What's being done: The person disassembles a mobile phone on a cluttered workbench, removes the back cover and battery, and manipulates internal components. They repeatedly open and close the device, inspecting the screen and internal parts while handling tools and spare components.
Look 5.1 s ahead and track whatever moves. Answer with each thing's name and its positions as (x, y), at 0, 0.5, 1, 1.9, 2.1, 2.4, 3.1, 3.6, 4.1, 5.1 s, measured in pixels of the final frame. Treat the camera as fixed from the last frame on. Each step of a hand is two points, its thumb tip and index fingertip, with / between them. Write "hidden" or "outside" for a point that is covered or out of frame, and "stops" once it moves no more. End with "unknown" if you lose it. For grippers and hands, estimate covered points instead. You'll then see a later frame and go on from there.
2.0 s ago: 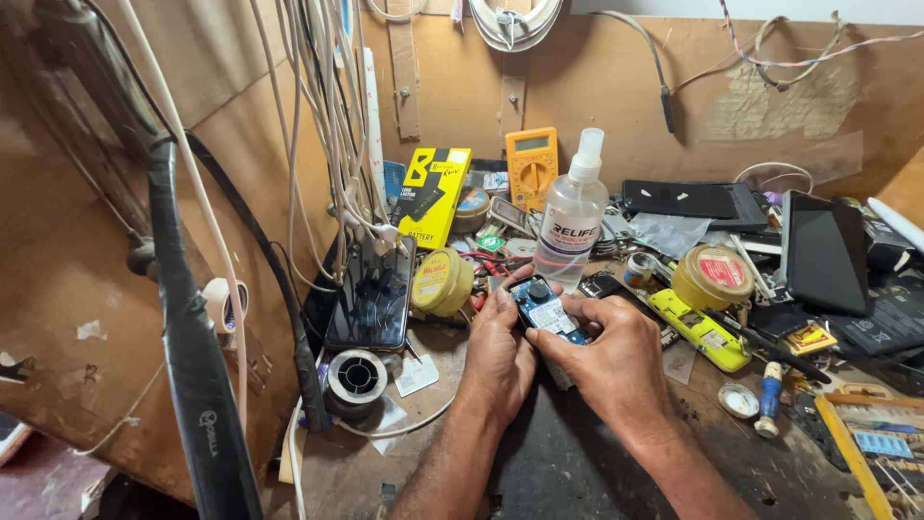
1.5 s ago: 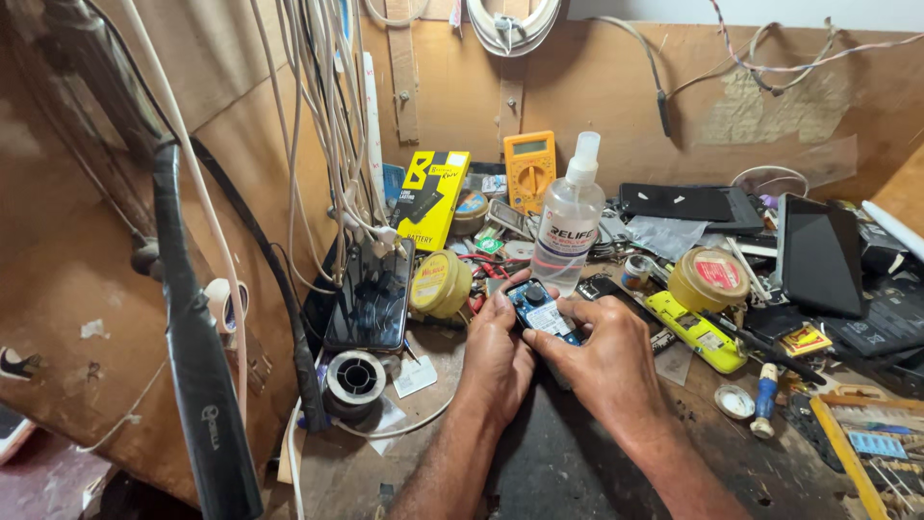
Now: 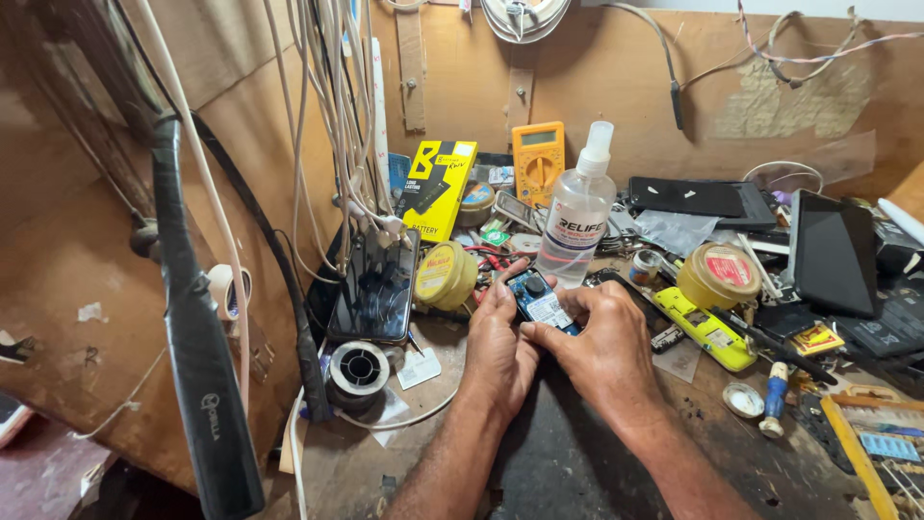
blue phone circuit board with screen: (546, 308) (548, 319) (551, 323) (552, 323) (552, 323) (552, 324) (562, 326) (573, 326) (577, 327) (587, 318)
black phone front housing with keypad: (540, 329) (547, 330) (549, 328) (550, 328) (549, 327) (549, 328) (559, 329) (567, 328) (571, 327) (577, 324)
left hand: (501, 282)/(523, 260) (536, 287)/(529, 264) (538, 290)/(518, 266) (550, 298)/(523, 266) (553, 302)/(526, 269) (555, 301)/(527, 267) (556, 299)/(544, 262) (546, 285)/(541, 254) (567, 287)/(552, 252) (566, 282)/(552, 256)
right hand: (530, 331)/(560, 297) (552, 320)/(566, 283) (592, 342)/(580, 339) (601, 338)/(585, 346) (592, 340)/(584, 347) (592, 343)/(587, 353) (597, 340)/(588, 346) (605, 325)/(592, 322) (584, 318)/(565, 305) (590, 304)/(590, 303)

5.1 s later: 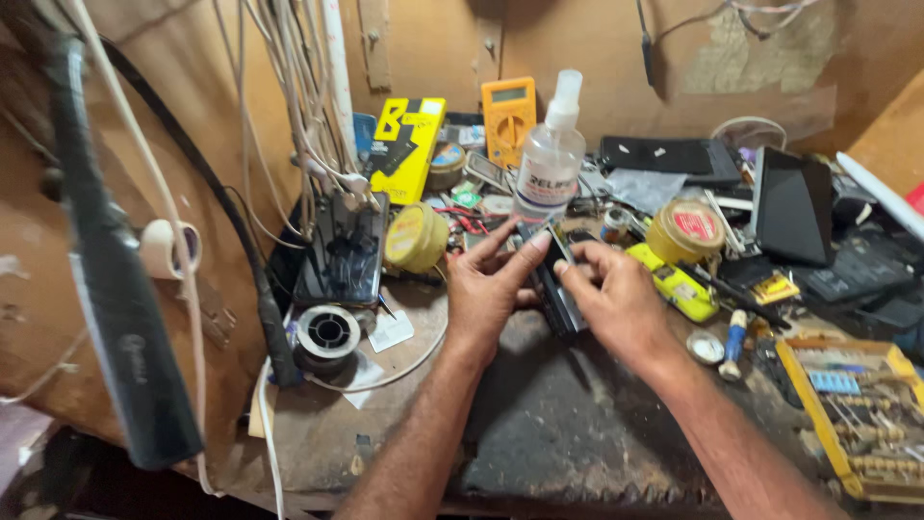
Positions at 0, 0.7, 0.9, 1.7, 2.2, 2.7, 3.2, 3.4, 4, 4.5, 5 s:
blue phone circuit board with screen: (560, 279) (567, 273) (584, 293) (585, 304) (590, 306) (587, 303) (549, 283) (544, 283) stops
black phone front housing with keypad: (550, 285) (512, 291) (516, 292) (514, 298) (516, 299) (511, 299) (533, 306) stops
left hand: (538, 242)/(525, 218) (546, 259)/(547, 261) (555, 273)/(543, 268) (557, 287)/(544, 264) (551, 279)/(546, 263) (467, 231)/(523, 246) (488, 248)/(524, 231) stops
right hand: (563, 265)/(563, 264) (577, 309)/(572, 273) (578, 325)/(569, 286) (571, 330)/(588, 290) (573, 328)/(593, 290) (576, 327)/(592, 289) (542, 307)/(563, 267) (533, 304)/(555, 259) (529, 303)/(551, 260) stops

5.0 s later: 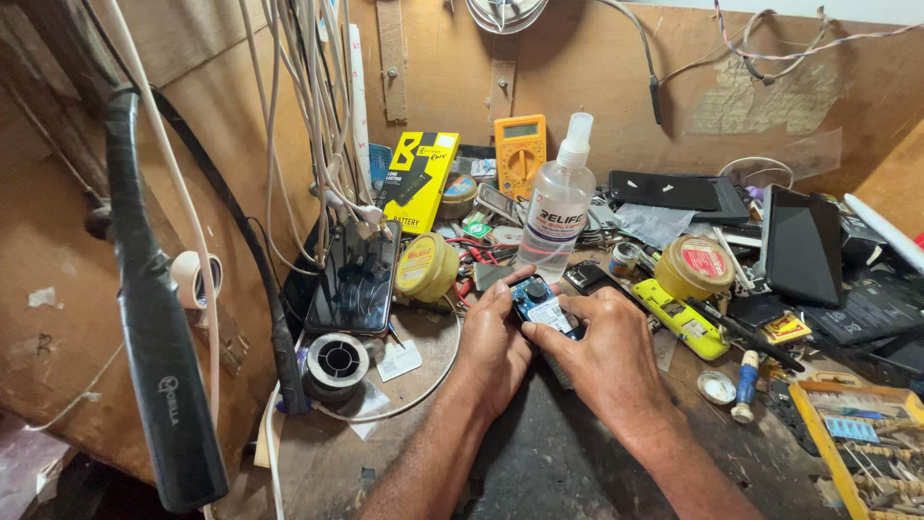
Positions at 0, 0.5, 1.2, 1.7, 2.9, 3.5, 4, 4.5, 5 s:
blue phone circuit board with screen: (547, 311) (544, 307) (539, 309) (547, 322) (544, 325) (542, 330) (548, 330) (546, 328) (544, 324)
left hand: (499, 282)/(533, 267) (532, 291)/(530, 266) (535, 306)/(524, 265) (536, 298)/(530, 265) (545, 304)/(523, 265) (554, 303)/(526, 264) (555, 323)/(532, 265) stops
right hand: (532, 332)/(555, 295) (536, 330)/(559, 295) (531, 337)/(551, 300) (600, 333)/(578, 348) (582, 345)/(573, 360) (569, 340)/(571, 360) (575, 311)/(565, 289) (570, 311)/(560, 289) (563, 318)/(557, 290)

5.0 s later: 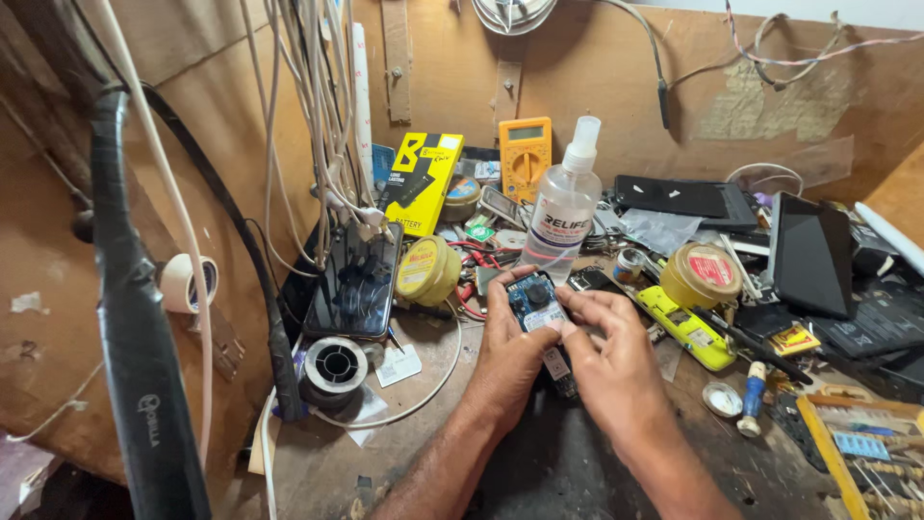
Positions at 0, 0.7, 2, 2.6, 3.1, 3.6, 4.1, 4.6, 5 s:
blue phone circuit board with screen: (546, 329) (548, 332) (552, 339) (565, 358) (570, 361) (567, 356) (555, 331) (546, 339) (538, 346)
black phone front housing with keypad: (543, 334) (545, 336) (549, 343) (562, 361) (567, 364) (564, 359) (551, 337) (566, 332) (547, 342)
left hand: (557, 327)/(532, 269) (554, 325)/(531, 270) (541, 302)/(536, 277) (571, 325)/(558, 287) (575, 331)/(561, 290) (570, 325)/(556, 286) (523, 289)/(537, 263) (592, 293)/(554, 271) (576, 306)/(543, 287)
right hand: (566, 324)/(560, 295) (580, 337)/(561, 297) (588, 330)/(571, 304) (570, 296)/(564, 307) (581, 292)/(571, 307) (582, 287)/(572, 299) (573, 345)/(567, 321) (613, 308)/(572, 320) (579, 333)/(549, 333)

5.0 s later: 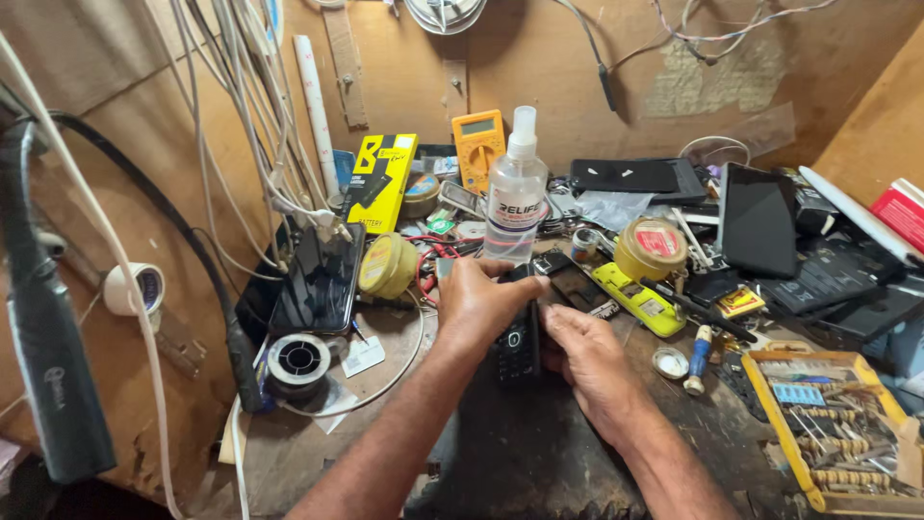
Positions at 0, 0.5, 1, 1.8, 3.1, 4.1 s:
blue phone circuit board with screen: (508, 330) (499, 339) (500, 331) (507, 331) (528, 321) (528, 323)
black phone front housing with keypad: (517, 325) (497, 336) (498, 328) (498, 327) (462, 341) (462, 341)
left hand: (542, 288)/(512, 273) (506, 281)/(516, 275) (510, 275)/(516, 268) (512, 287)/(506, 272) (519, 264)/(521, 260) (521, 276)/(521, 262)
right hand: (546, 314)/(518, 316) (520, 320)/(507, 317) (512, 316)/(502, 313) (524, 318)/(515, 299) (542, 309)/(539, 291) (540, 309)/(533, 294)

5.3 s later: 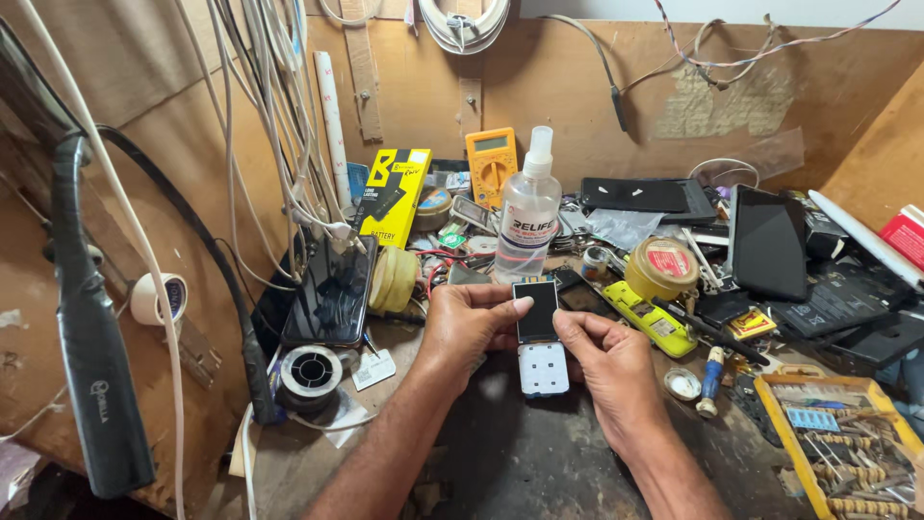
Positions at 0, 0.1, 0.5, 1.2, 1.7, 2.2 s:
blue phone circuit board with screen: (540, 338) (539, 339) (538, 335) (543, 332) (556, 328) (555, 334)
left hand: (526, 302)/(523, 292) (526, 303)/(523, 292) (521, 299)/(519, 290) (519, 295)/(529, 285) (521, 283)/(529, 274) (548, 295)/(536, 276)
right hand: (562, 320)/(547, 318) (561, 321)/(548, 321) (568, 320)/(549, 321) (560, 328)/(542, 320) (571, 325)/(550, 310) (564, 338)/(549, 312)

